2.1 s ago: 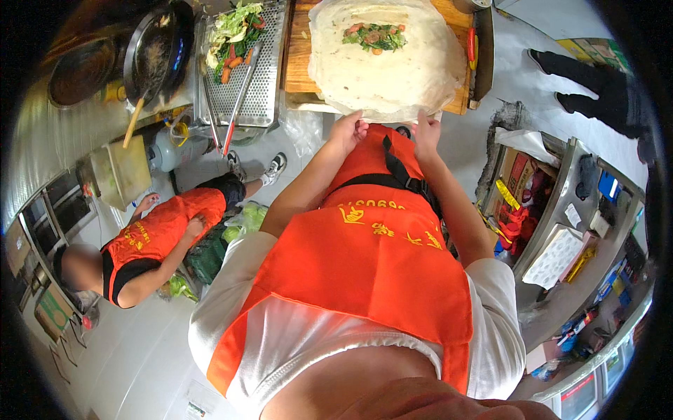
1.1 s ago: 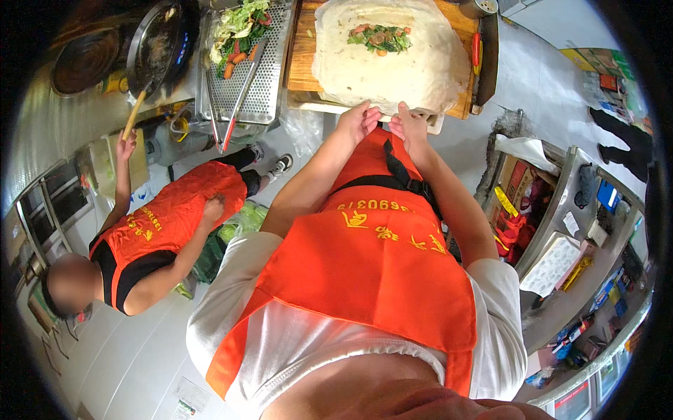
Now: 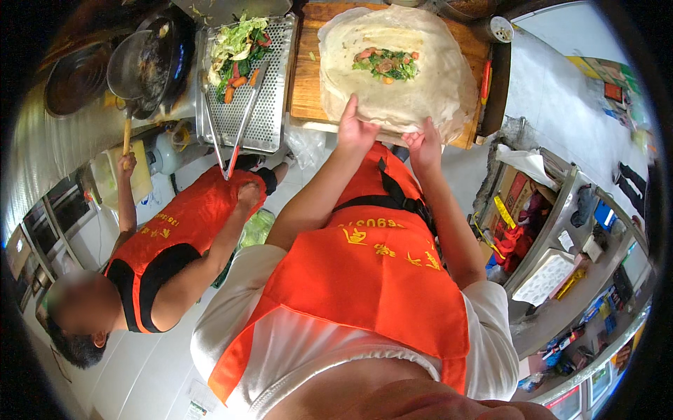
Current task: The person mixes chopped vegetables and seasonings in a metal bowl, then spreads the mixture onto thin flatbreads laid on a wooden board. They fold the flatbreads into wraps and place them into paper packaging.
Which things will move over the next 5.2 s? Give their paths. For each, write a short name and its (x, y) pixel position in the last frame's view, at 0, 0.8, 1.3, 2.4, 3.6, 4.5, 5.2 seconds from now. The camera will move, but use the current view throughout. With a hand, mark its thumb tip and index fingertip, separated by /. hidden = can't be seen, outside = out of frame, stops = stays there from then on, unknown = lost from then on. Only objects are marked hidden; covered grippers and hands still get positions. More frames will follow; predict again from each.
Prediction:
thin flatbread wrap with vegetable filling: (389, 69) (390, 53) (389, 70) (390, 65) (409, 76) (392, 69) (369, 34)
left hand: (355, 94)/(368, 89) (353, 33)/(369, 33) (386, 88)/(388, 66) (382, 83)/(380, 74) (385, 93)/(384, 78) (381, 91)/(384, 75) (387, 40)/(383, 39)
right hand: (424, 121)/(416, 124) (430, 46)/(423, 40) (392, 91)/(393, 67) (397, 83)/(402, 76) (444, 95)/(444, 103) (390, 97)/(394, 84) (395, 87)/(401, 50)

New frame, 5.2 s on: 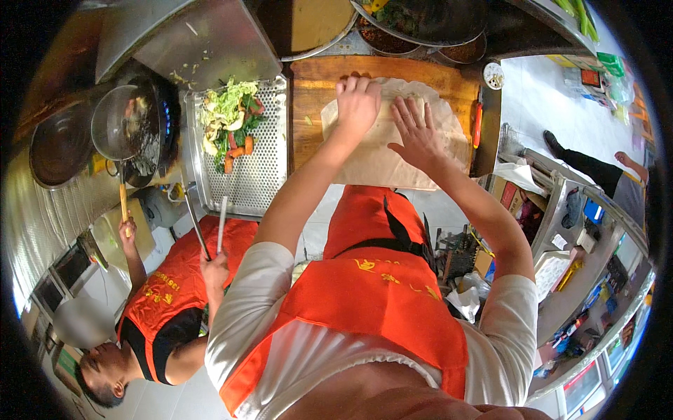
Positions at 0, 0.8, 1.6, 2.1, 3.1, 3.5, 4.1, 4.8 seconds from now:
thin flatbread wrap with vegetable filling: (360, 86) (441, 183) (521, 278) (527, 280) hidden hidden hidden hidden
printed white wrapping paper sheet: (550, 273) (550, 273) (550, 273) (542, 279) (539, 269) (535, 279) stops
left hand: (379, 91)/(374, 90) (429, 188)/(455, 176) (520, 271)/(527, 279) (526, 275)/(529, 278) (557, 231)/(558, 230) (534, 274)/(538, 269) (529, 270)/(536, 271) (531, 273)/(538, 275)
right hand: (390, 139)/(393, 101) (445, 190)/(454, 177) (511, 281)/(526, 282) (521, 283)/(527, 279) (526, 273)/(533, 274) (524, 273)/(531, 273) (529, 279)/(538, 277) (525, 276)/(534, 273)

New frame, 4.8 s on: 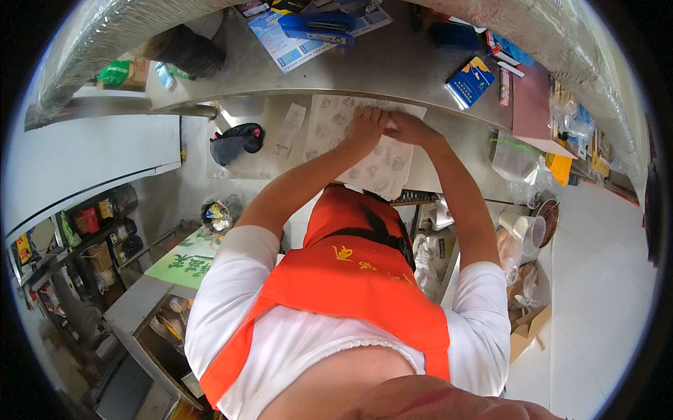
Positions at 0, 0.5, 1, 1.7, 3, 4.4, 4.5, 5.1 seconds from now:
printed white wrapping paper sheet: (388, 122) (421, 120) hidden hidden hidden hidden hidden hidden
large steel mixing bowl: (164, 323) (164, 323) (164, 323) (164, 323) (171, 325) (199, 337) (198, 336) (204, 345)
yellow basting brush: (171, 327) (171, 327) (171, 327) (171, 327) (164, 319) (211, 327) (204, 333) (210, 325)
portion of chopped mixed vegetables: hidden hidden hidden (168, 320) (180, 325) (213, 326) (213, 328) (221, 323)
left hand: (378, 130)/(383, 110) (414, 116)/(417, 108) (464, 175)/(468, 165) (227, 334)/(225, 335) (171, 327)/(164, 322) (222, 334)/(217, 332) (216, 337)/(208, 334) (223, 331)/(213, 326)
right hand: (385, 138)/(386, 111) (416, 128)/(422, 107) (445, 123)/(456, 111) (434, 106)/(445, 94) (180, 310)/(178, 305) (203, 311)/(195, 310) (202, 310)/(193, 310) (204, 321)/(202, 317)

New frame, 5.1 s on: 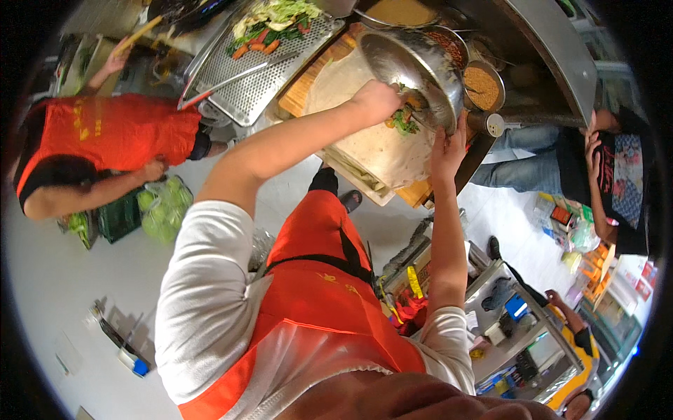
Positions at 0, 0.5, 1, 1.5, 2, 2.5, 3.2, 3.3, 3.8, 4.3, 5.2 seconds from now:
thin flatbread wrap with vegetable filling: (373, 126) (373, 126) (373, 126) (373, 126) (373, 126) (373, 126) (373, 126) (373, 126) (373, 126) (379, 120) (384, 112)
large steel mixing bowl: (412, 78) (408, 80) (401, 79) (399, 73) (408, 74) (464, 79) (488, 54) (491, 53) (493, 68) stops
yellow basting brush: (412, 99) (400, 102) (399, 98) (399, 95) (388, 106) (395, 98) (395, 16) (394, 21) (414, 99) (396, 98) hidden
left hand: (388, 105)/(402, 94) (379, 108)/(389, 99) (380, 86)/(382, 70) (382, 105)/(388, 96) (374, 112)/(380, 104) (384, 112)/(385, 102) (384, 16)/(380, 14) (386, 17)/(382, 16) (409, 87)/(410, 85) (391, 84)/(390, 83) (342, 135)/(352, 155)
right hand: (441, 128)/(446, 127) (445, 124)/(454, 113) (442, 124)/(447, 122) (440, 120)/(448, 109) (448, 120)/(458, 108) (481, 125)/(480, 125) (497, 95)/(492, 95) (498, 100)/(491, 98) (402, 204)/(402, 203) (372, 181)/(371, 180) (379, 166)/(374, 158)

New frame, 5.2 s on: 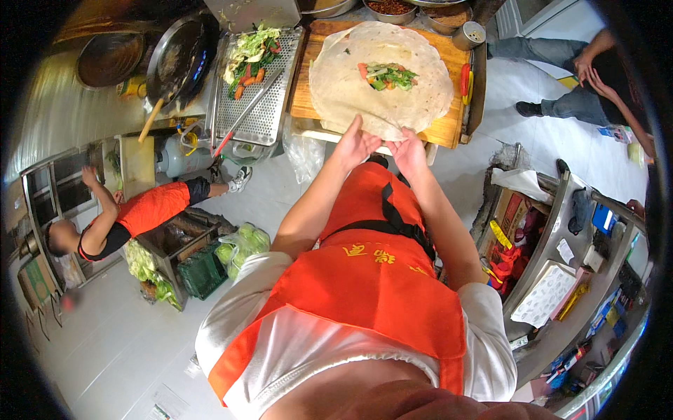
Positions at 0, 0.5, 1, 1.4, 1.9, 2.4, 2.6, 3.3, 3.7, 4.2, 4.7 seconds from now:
thin flatbread wrap with vegetable filling: (381, 80) (383, 88) (385, 75) (384, 81) (381, 92) (384, 77) (380, 77) (382, 76) (403, 82) (389, 70) (389, 76)
left hand: (357, 117)/(376, 131) (342, 119)/(353, 124) (390, 87)/(392, 74) (380, 124)/(387, 104) (375, 130)/(384, 116) (382, 94)/(382, 86) (367, 68)/(365, 66) (336, 76)/(333, 83) (382, 99)/(378, 91) (379, 101)/(380, 87) (378, 99)/(381, 85)
right hand: (404, 128)/(396, 124) (419, 137)/(411, 134) (399, 75)/(403, 59) (385, 124)/(386, 99) (391, 135)/(386, 113) (393, 98)/(399, 92) (377, 103)/(379, 81) (377, 97)/(380, 78) (425, 119)/(426, 124) (391, 99)/(395, 91) (386, 103)/(387, 89)

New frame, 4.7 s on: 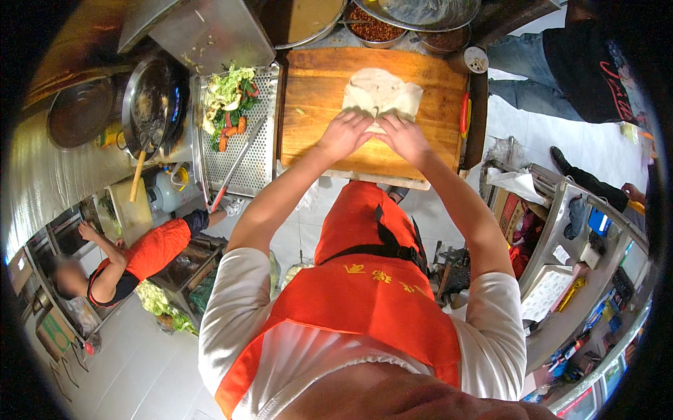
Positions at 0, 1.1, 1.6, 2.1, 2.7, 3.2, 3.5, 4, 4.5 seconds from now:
thin flatbread wrap with vegetable filling: (380, 105) (376, 83) (448, 226) (531, 303) (520, 293) (528, 291) (529, 292) hidden hidden
left hand: (370, 134)/(372, 119) (370, 88)/(377, 70) (441, 228)/(459, 227) (533, 296)/(537, 305) (521, 285)/(526, 293) (524, 284)/(529, 288) (530, 287)/(531, 289) (528, 289)/(533, 291) (547, 271)/(547, 271)
right hand: (379, 137)/(378, 121) (385, 88)/(387, 82) (442, 236)/(451, 228) (524, 308)/(535, 308) (508, 297)/(523, 298) (520, 297)/(529, 290) (522, 293)/(531, 291) (531, 297)/(540, 295) (523, 291)/(531, 292)

